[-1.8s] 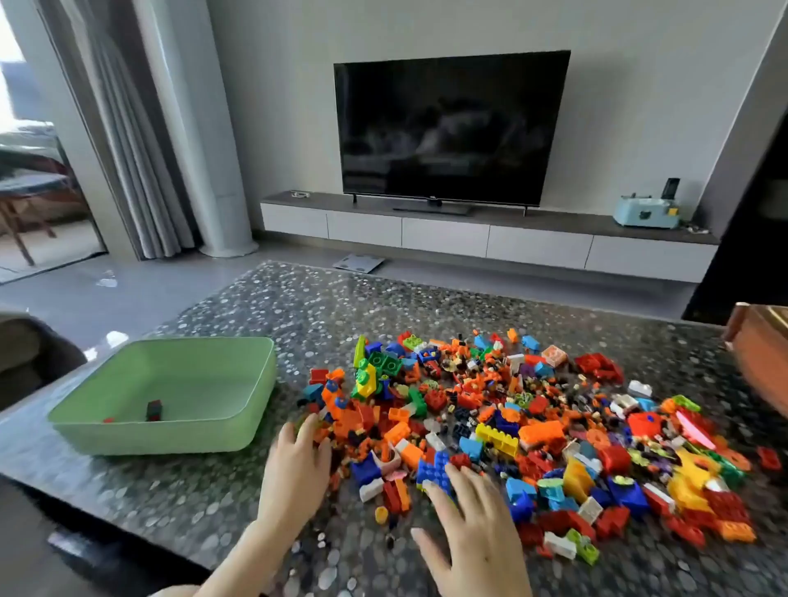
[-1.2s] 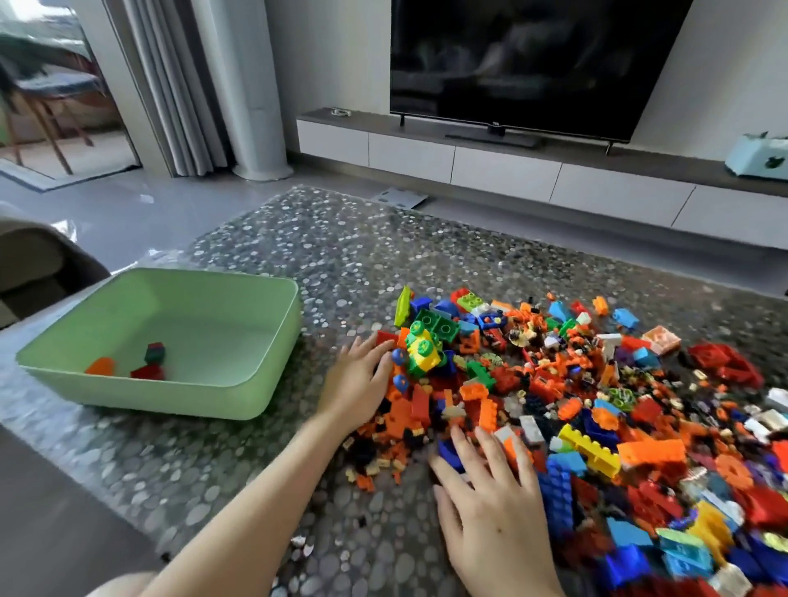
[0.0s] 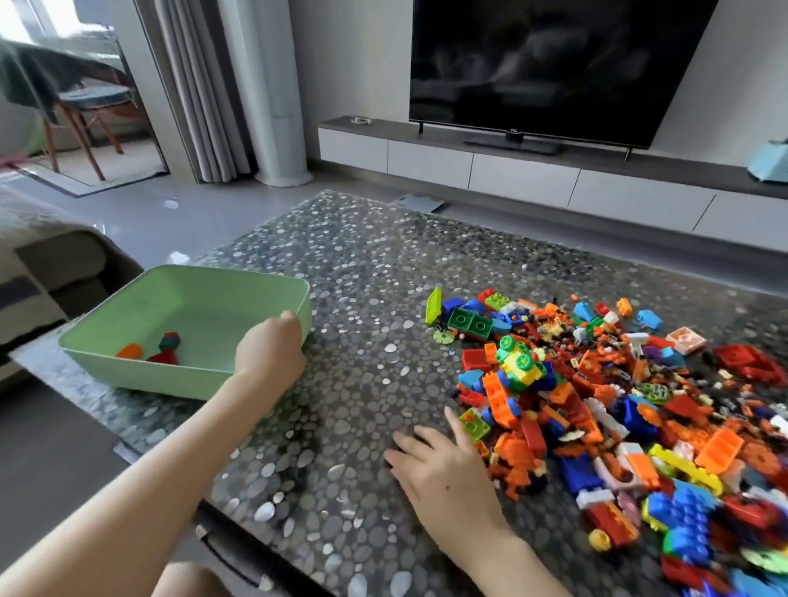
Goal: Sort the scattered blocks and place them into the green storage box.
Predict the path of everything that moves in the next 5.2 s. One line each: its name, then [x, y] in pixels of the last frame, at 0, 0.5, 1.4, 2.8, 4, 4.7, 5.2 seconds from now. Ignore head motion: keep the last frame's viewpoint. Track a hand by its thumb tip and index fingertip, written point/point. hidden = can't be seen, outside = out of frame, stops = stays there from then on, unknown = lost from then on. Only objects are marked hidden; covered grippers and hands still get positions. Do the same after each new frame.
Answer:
green storage box: [187, 330] [308, 401] stops
lime green square block: [474, 425] [474, 425] hidden [590, 439] [332, 379] stops
red curved block: hidden hidden [600, 461] [664, 441] [354, 417] stops
left hand: [277, 343]/[281, 330] [451, 396]/[443, 406] [495, 407]/[502, 397] [608, 434]/[604, 446] [524, 433]/[538, 422] [571, 440]/[529, 441] [560, 421]/[547, 452]
right hand: [395, 476]/[390, 467] [542, 518]/[526, 517] [630, 457]/[607, 410] [666, 440]/[675, 407] [538, 465]/[534, 451] [691, 483]/[687, 463] [598, 468]/[601, 473]

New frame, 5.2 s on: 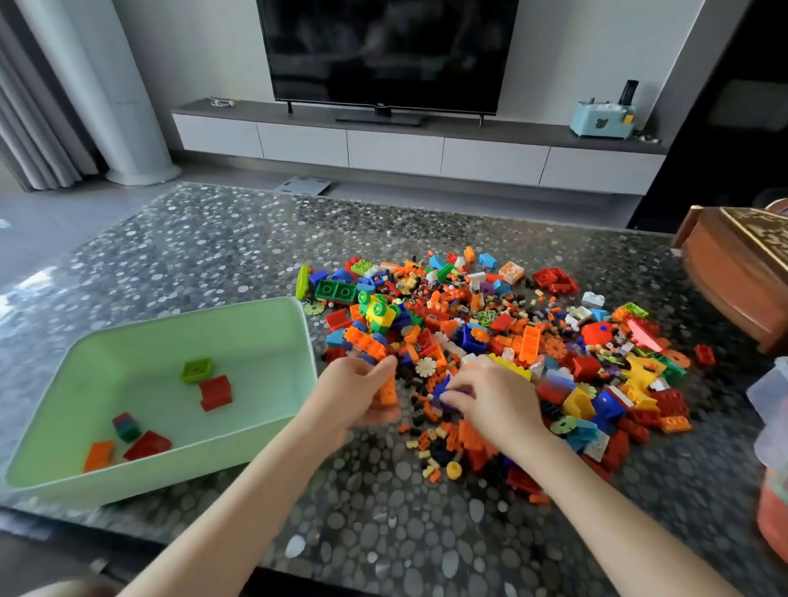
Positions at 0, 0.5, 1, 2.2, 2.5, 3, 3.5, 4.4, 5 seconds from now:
dark blue square block: [443, 389] [311, 324] [228, 364] stops
orange rectangular block: [385, 390] [302, 409] [210, 430] stops
thin orange block: hidden [335, 350] [221, 414] stops
green, yellow and blue block stack: [512, 409] [512, 409] [516, 424] [588, 412] [588, 458] [483, 415] [373, 370] [249, 402] [249, 402]
flat red block: hidden hidden hidden hidden [513, 443] [398, 397] [275, 348] [238, 379] [213, 400]
dark blue block: hidden hidden hidden [533, 468] [533, 468] [504, 400] [361, 323] [257, 315] [213, 380]
left hand: [397, 355]/[392, 383] [245, 330]/[228, 314] [443, 423]/[440, 408] [503, 440]/[521, 419] [512, 432]/[529, 420] [412, 343]/[417, 363] [272, 350]/[275, 345] [213, 333]/[202, 305] [423, 375]/[429, 370]
right hand: [437, 386]/[443, 390] [330, 309]/[310, 319] [494, 430]/[492, 389] [613, 374]/[562, 378] [541, 455]/[539, 431] [502, 408]/[516, 404] [363, 321]/[347, 340] [248, 316]/[261, 310] [457, 366]/[478, 393]

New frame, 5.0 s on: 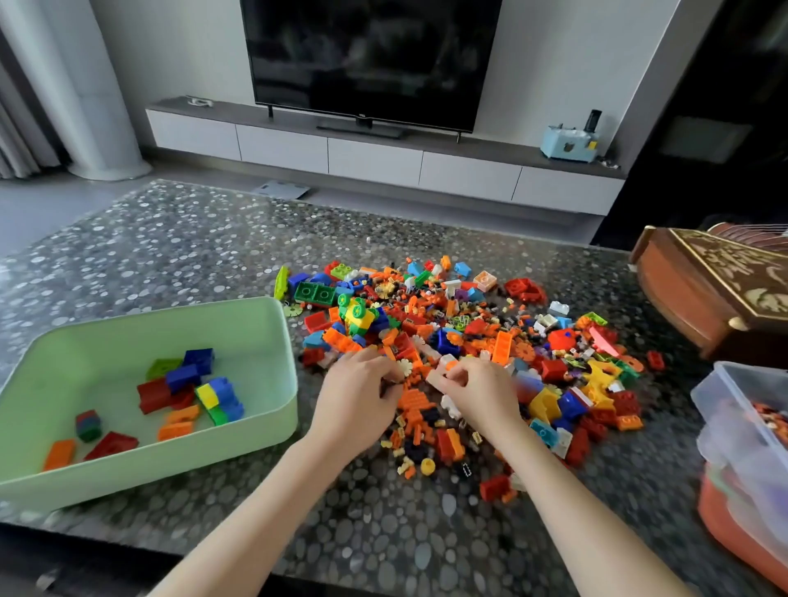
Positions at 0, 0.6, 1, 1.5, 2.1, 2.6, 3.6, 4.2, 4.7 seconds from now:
small white block: [450, 404] [455, 405] [410, 358] [361, 346] [206, 348] hidden hidden hidden hidden
orange and white block: [451, 370] [451, 370] [449, 367] [452, 363] [298, 322] [255, 362] stops
red rectangular block: [495, 487] [495, 487] [495, 487] [495, 487] [495, 487] [495, 487] hidden [453, 447] [452, 448]
red and orange block: [449, 444] [449, 444] [449, 444] [449, 444] [449, 444] [449, 444] [542, 469] [542, 456] [585, 467]
left hand: [397, 373]/[403, 368] [467, 403]/[456, 380] [411, 343]/[434, 354] [361, 320]/[363, 338] [227, 337]/[218, 316] [333, 370]/[343, 362] [503, 472]/[487, 463] [479, 434]/[473, 433] [469, 448]/[475, 444]
right hand: [430, 366]/[450, 392] [492, 356]/[482, 357] [445, 357]/[460, 360] [449, 356]/[453, 356] [281, 319]/[286, 306] [427, 374]/[419, 370] [524, 465]/[519, 449] [511, 448]/[511, 442] [580, 443]/[559, 432]

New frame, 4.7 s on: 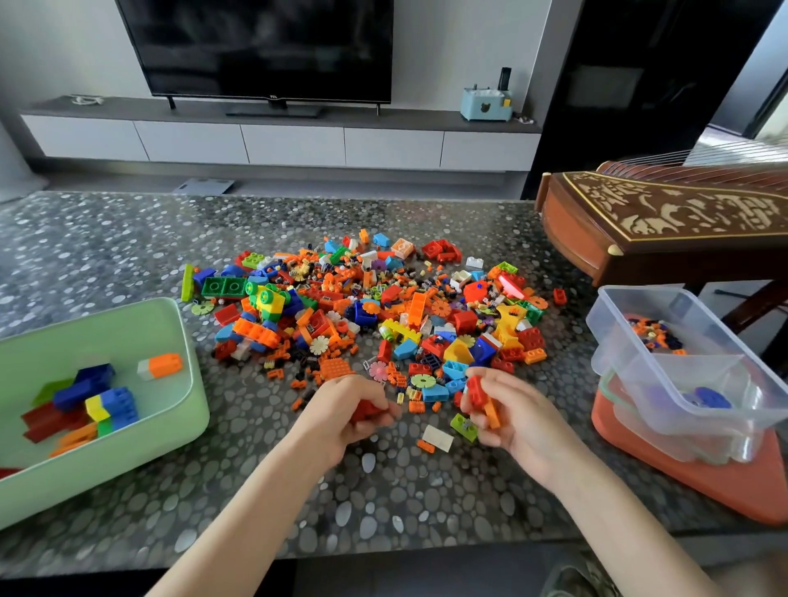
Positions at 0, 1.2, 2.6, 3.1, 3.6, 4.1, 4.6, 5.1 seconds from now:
red rectangular block: [366, 410] hidden hidden [28, 455] stops
red and orange block: [483, 401] [522, 411] [166, 336] hidden hidden hidden hidden hidden
lime green brick: [464, 427] [464, 427] [116, 333] hidden hidden hidden hidden hidden
white rectangular brick: [437, 438] [499, 400] hidden hidden hidden hidden hidden hidden
light blue square block: [405, 350] [422, 356] [97, 357] [53, 383] stops
pair of light blue blocks: [454, 373] [454, 373] [454, 373] [451, 370] [447, 367] [495, 370] [508, 383] [507, 411]
left hand: [379, 406]/[383, 401] [435, 352]/[417, 348] [100, 345]/[95, 342] [190, 328]/[202, 322] [380, 340]/[377, 335] [370, 331]/[373, 326] [423, 351]/[424, 349] [467, 347]/[447, 370]
right hand: [479, 381]/[461, 375] [494, 399]/[491, 373] [109, 348]/[127, 341] [392, 353]/[391, 337] [448, 367]/[448, 353] [465, 354]/[459, 356] [495, 364]/[485, 363] [495, 371]/[486, 378]

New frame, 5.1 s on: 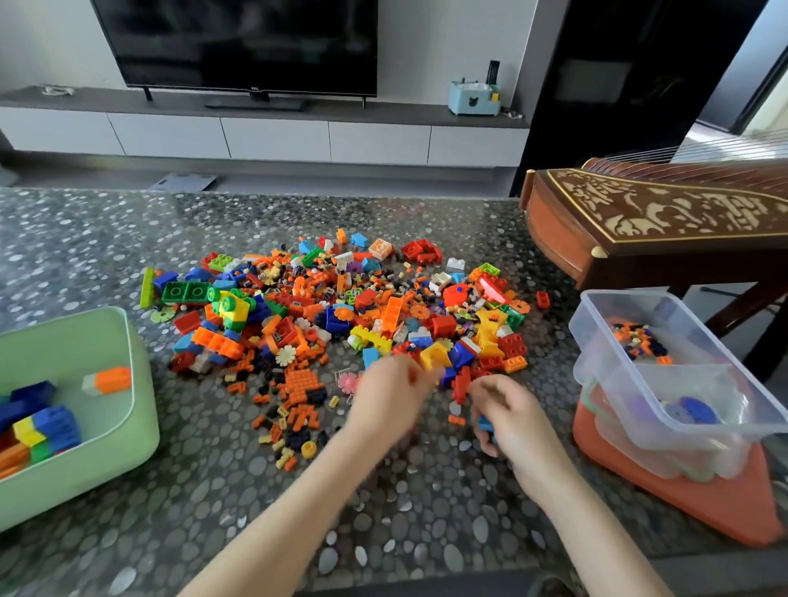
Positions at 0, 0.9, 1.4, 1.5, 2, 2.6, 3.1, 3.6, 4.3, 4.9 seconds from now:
pair of light blue blocks: [485, 425] [264, 372] [138, 399] [111, 404] stops
light blue curved block: [371, 357] [371, 357] [371, 358] [371, 358] [371, 358] [384, 357] [372, 354] [361, 350] stops
orange brick: hidden hidden hidden hidden hidden hidden [230, 337] [230, 337] [309, 362] [302, 348]
orange and dark blue block: hidden hidden hidden hidden hidden hidden hidden hidden [286, 370] [222, 346]
left hand: [442, 359]/[421, 382] [7, 339]/[37, 392] [139, 352]/[152, 361] [253, 396]/[257, 382] [315, 423]/[312, 418] [275, 330]/[263, 344] [268, 342]/[262, 334] [263, 342]/[262, 345] [287, 372]/[262, 361] [228, 346]/[181, 343]
right hand: [472, 384]/[461, 391] [194, 349]/[193, 357] [305, 341]/[290, 345] [354, 362]/[341, 366] [367, 354]/[382, 342] [385, 348]/[365, 341] [285, 342]/[307, 348] [329, 349]/[338, 355] [325, 356]/[345, 343] [286, 349]/[338, 351]

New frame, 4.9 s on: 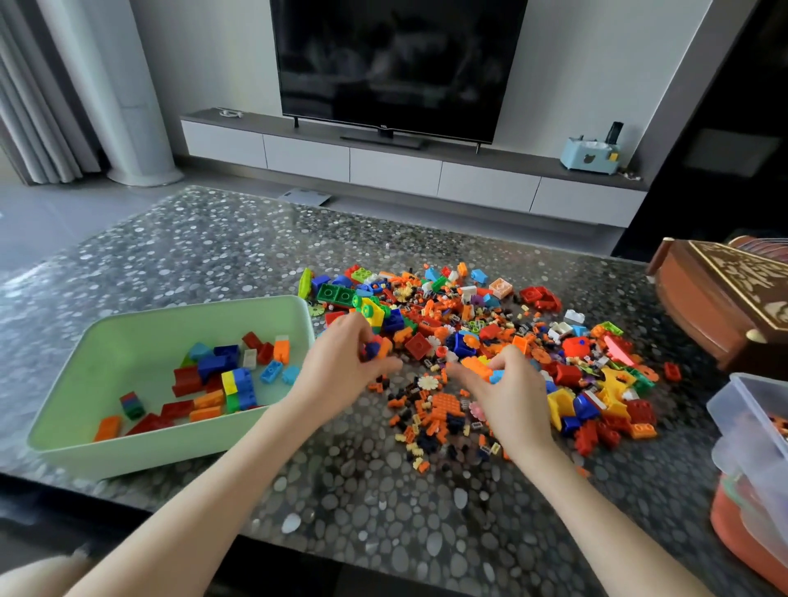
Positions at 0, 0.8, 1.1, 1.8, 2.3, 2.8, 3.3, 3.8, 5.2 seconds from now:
light blue curved block: [496, 377] hidden hidden [264, 389] hidden hidden hidden hidden hidden
orange brick: [477, 367] [253, 348] [253, 348] [253, 348] [253, 348] [253, 348] [253, 348] [253, 348] hidden
orange and dark blue block: [378, 348] [274, 338] stops
red square block: [417, 346] hidden hidden [445, 357] [474, 367] [270, 394] [270, 394] [270, 394] hidden
left hand: [402, 350]/[368, 340] [241, 316]/[252, 305] [307, 322]/[324, 314] [407, 332]/[420, 319] [382, 309]/[377, 310] [245, 332]/[248, 314] [364, 352]/[380, 347] [415, 396]/[413, 368] [597, 427]/[582, 419]
right hand: [446, 364]/[488, 376] [333, 308]/[328, 315] [414, 358]/[410, 328] [431, 349]/[446, 345] [454, 349]/[453, 350] [311, 304]/[293, 318] [425, 379]/[426, 386] [554, 399]/[534, 397] [591, 423]/[574, 417]

